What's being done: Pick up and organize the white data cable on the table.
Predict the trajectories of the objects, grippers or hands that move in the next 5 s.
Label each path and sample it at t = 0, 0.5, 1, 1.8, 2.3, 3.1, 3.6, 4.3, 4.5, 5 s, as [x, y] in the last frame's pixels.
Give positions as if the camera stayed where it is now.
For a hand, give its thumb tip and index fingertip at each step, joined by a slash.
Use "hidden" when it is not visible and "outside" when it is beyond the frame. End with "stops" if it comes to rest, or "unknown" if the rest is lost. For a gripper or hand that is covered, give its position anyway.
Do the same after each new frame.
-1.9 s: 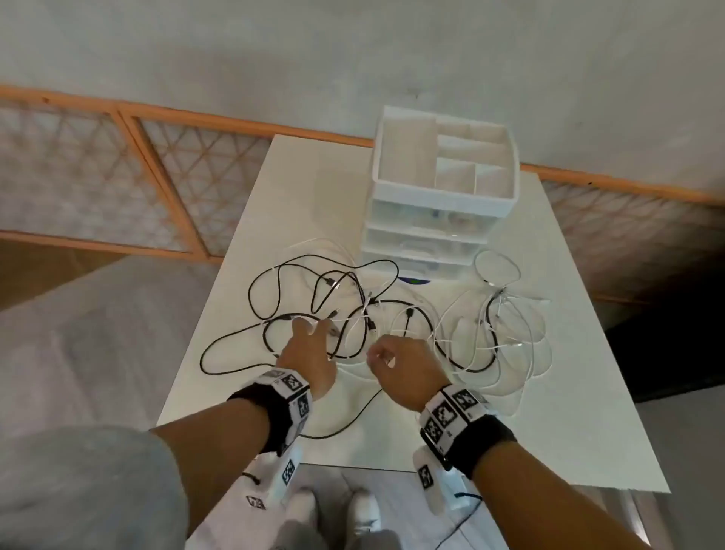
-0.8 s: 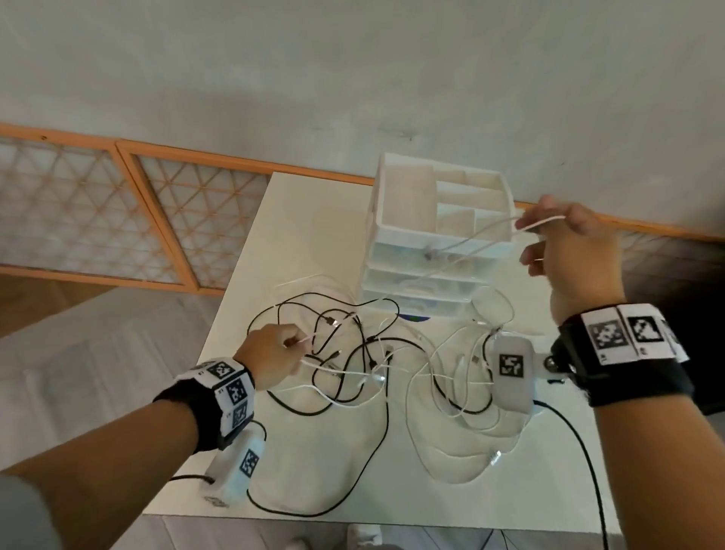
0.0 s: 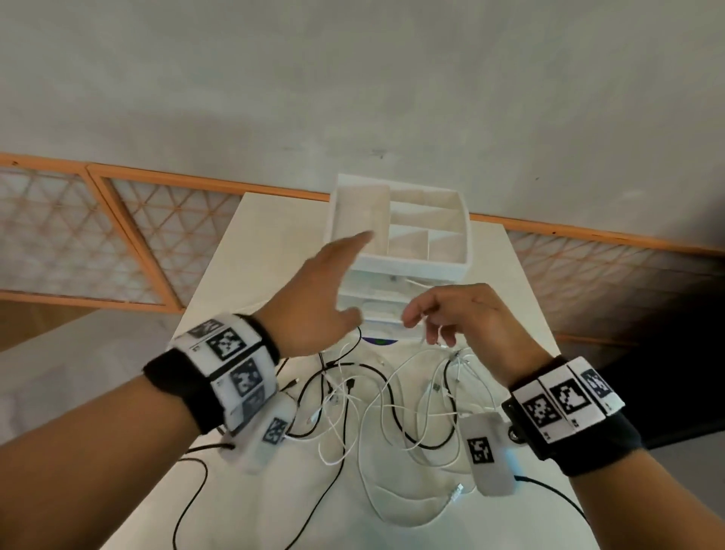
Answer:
white data cables: [419, 380] [403, 281] [437, 410] [379, 313] [408, 248] [397, 344] [396, 365] [408, 296] [438, 322] [457, 281]
left hand: [360, 307]/[369, 232] [307, 276]/[287, 312] [288, 327]/[291, 356] [369, 350]/[365, 344] [330, 226]/[338, 232] [342, 276]/[341, 291] [357, 358]/[366, 377] [243, 317]/[254, 325] [290, 304]/[303, 316] [324, 321]/[327, 331]
right hand: [431, 311]/[408, 319] [508, 287]/[508, 300] [495, 343]/[495, 304] [399, 301]/[390, 299] [477, 326]/[481, 343] [422, 312]/[435, 332] [382, 323]/[399, 343] [572, 262]/[561, 271] [549, 220]/[535, 206] [607, 138]/[633, 80]

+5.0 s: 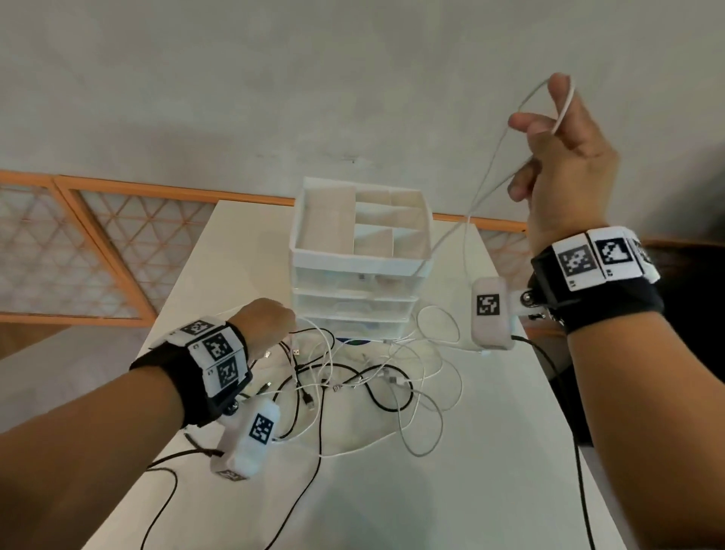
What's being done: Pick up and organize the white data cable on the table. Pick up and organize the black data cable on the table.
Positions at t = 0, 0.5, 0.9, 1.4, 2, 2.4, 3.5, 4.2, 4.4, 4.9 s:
white data cables: [419, 276] [381, 318] [411, 267] [392, 362] [348, 344] [317, 350] [364, 356] [382, 357] stops
thin black data cable: [289, 516] [289, 516] [289, 516] [289, 516] [251, 536] [271, 356] [330, 307] [372, 260] [379, 270] [391, 244]
left hand: [291, 320]/[294, 330] [343, 257]/[352, 275] [356, 218]/[370, 234] [258, 346]/[264, 357] [243, 319]/[253, 328] [246, 350]/[250, 365] [304, 340]/[297, 366] [260, 316]/[275, 329] [261, 305]/[270, 304] [250, 291]/[263, 294]
right hand: [537, 132]/[556, 79] [427, 289]/[452, 248] [444, 304]/[457, 323] [445, 339]/[442, 319] [302, 496]/[289, 485] [359, 353]/[347, 357] [407, 266]/[423, 248] [468, 194]/[473, 220] [479, 225]/[483, 228] [492, 214]/[513, 197]

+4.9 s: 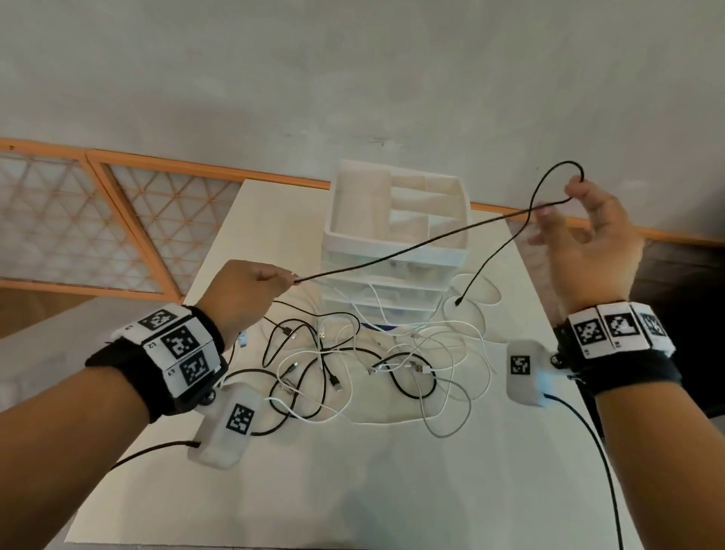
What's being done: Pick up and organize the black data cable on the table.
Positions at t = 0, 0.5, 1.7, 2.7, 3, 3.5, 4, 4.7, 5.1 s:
white data cables: [413, 346] [398, 344] [395, 337] [363, 285] [370, 312] [359, 326] [356, 332] [352, 325] [350, 326]
thin black data cable: [453, 232] [373, 320] [418, 328] [446, 313] [392, 305] [393, 325] [386, 330] [385, 325] [377, 328]
left hand: [288, 273]/[301, 276] [355, 281]/[361, 293] [321, 325]/[322, 336] [361, 297]/[364, 309] [358, 323]/[358, 337] [340, 341]/[353, 328] [335, 340]/[348, 347] [344, 358]/[350, 316] [328, 342]/[347, 318]
right hand: [544, 206]/[568, 188] [403, 320]/[412, 264] [438, 371]/[436, 371] [344, 324]/[358, 272] [368, 316]/[380, 312] [365, 327]/[360, 327] [360, 335]/[351, 331] [358, 321]/[348, 316] [354, 323]/[346, 320]

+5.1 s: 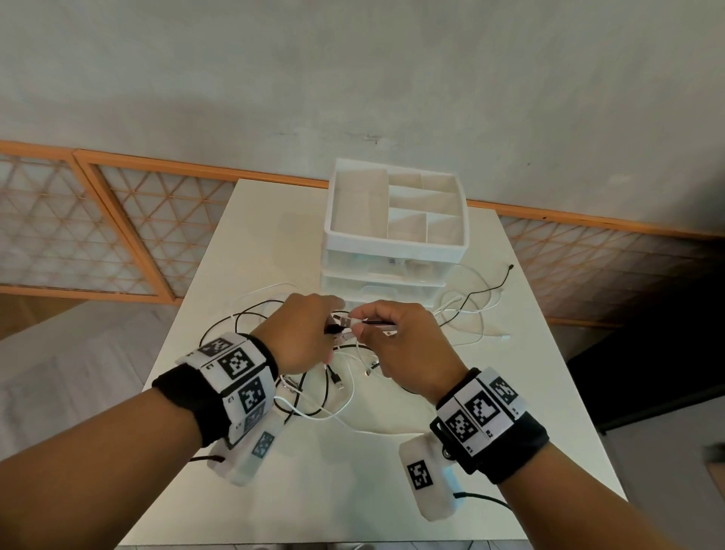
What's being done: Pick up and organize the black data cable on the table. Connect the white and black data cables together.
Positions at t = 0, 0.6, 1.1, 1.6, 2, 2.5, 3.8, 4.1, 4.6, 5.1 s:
white data cables: [353, 323] [376, 325] [375, 317] [398, 314] [401, 276] [415, 248] [401, 288] [383, 325] [390, 336] [403, 311]
thin black data cable: [383, 324] [438, 325] [397, 326] [381, 337] [385, 325] [402, 316] [408, 282] [403, 310] [363, 328] [399, 328]
left hand: [332, 340]/[350, 316] [390, 281]/[398, 287] [364, 293]/[357, 326] [298, 252]/[285, 286] [313, 213]/[296, 252] [337, 189]/[334, 226] [400, 255]/[396, 291] [302, 331]/[308, 352] [305, 321]/[287, 344] [353, 292]/[343, 324]
right hand: [358, 320]/[350, 318] [348, 339]/[345, 325] [365, 329]/[372, 313] [510, 184]/[505, 205] [540, 203]/[515, 230] [535, 170]/[525, 166] [367, 302]/[372, 289] [452, 288]/[457, 271] [347, 405]/[340, 406] [459, 188]/[458, 185]

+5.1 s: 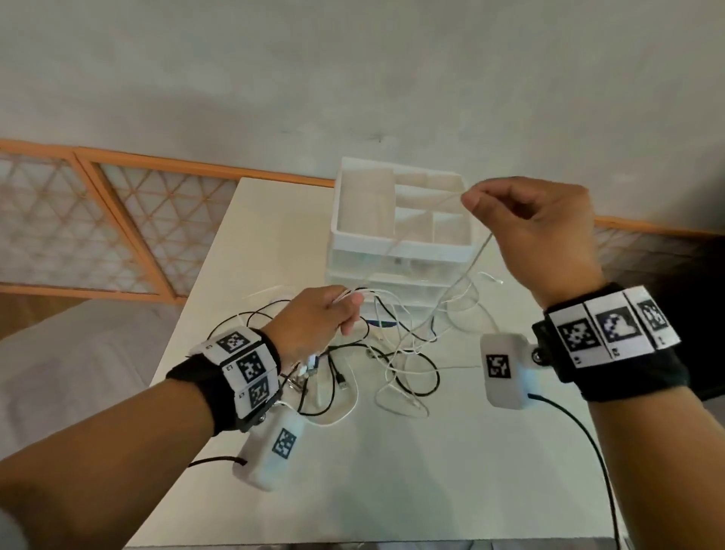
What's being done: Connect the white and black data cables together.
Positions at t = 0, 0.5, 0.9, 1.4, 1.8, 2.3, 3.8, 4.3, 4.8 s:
white data cables: [413, 312] [404, 289] [406, 310] [410, 278] [414, 284] [428, 296] [435, 256] [413, 286] [416, 297]
thin black data cable: [408, 329] [400, 286] [382, 306] [399, 287] [409, 276] [433, 294] [446, 283] [419, 306] [413, 289]
left hand: [361, 293]/[351, 324] [323, 250]/[328, 270] [296, 258]/[300, 282] [317, 227]/[324, 251] [332, 204]/[349, 236] [362, 308]/[363, 324] [415, 250]/[421, 263] [349, 267]/[354, 287] [323, 300]/[328, 316]
right hand: [471, 189]/[471, 185] [498, 292]/[502, 316] [551, 165]/[523, 204] [635, 99]/[585, 106] [515, 297]/[512, 258] [492, 285]/[494, 284] [447, 226]/[448, 231] [565, 177]/[544, 194] [622, 136]/[605, 117]

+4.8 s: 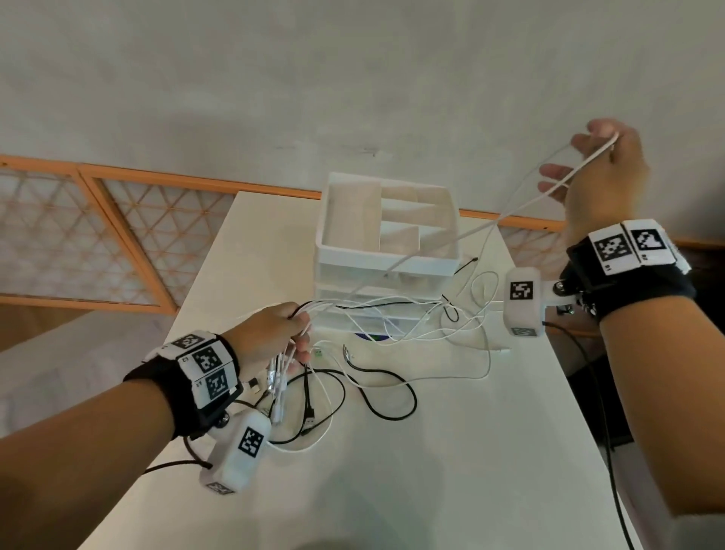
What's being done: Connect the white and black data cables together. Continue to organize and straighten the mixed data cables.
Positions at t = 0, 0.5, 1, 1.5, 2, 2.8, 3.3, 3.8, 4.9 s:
white data cables: [397, 312] [398, 307] [399, 298] [407, 307] [399, 293] [406, 306] [402, 319] [364, 345] [375, 320]
thin black data cable: [397, 303] [396, 317] [393, 315] [400, 339] [389, 304] [387, 295] [402, 315] [385, 352] [368, 335]
left hand: [306, 314]/[309, 330] [297, 309]/[309, 321] [301, 313]/[311, 315] [293, 350]/[309, 352] [281, 281]/[292, 265] [328, 257]/[334, 285] [329, 328]/[335, 345] [281, 364]/[277, 373] [330, 289]/[326, 309]
right hand: [600, 150]/[583, 131] [582, 132]/[562, 152] [535, 149]/[544, 131] [547, 121]/[580, 101] [527, 275]/[535, 282] [503, 294]/[498, 257] [465, 314]/[467, 316] [283, 456]/[267, 406] [425, 369]/[422, 382]

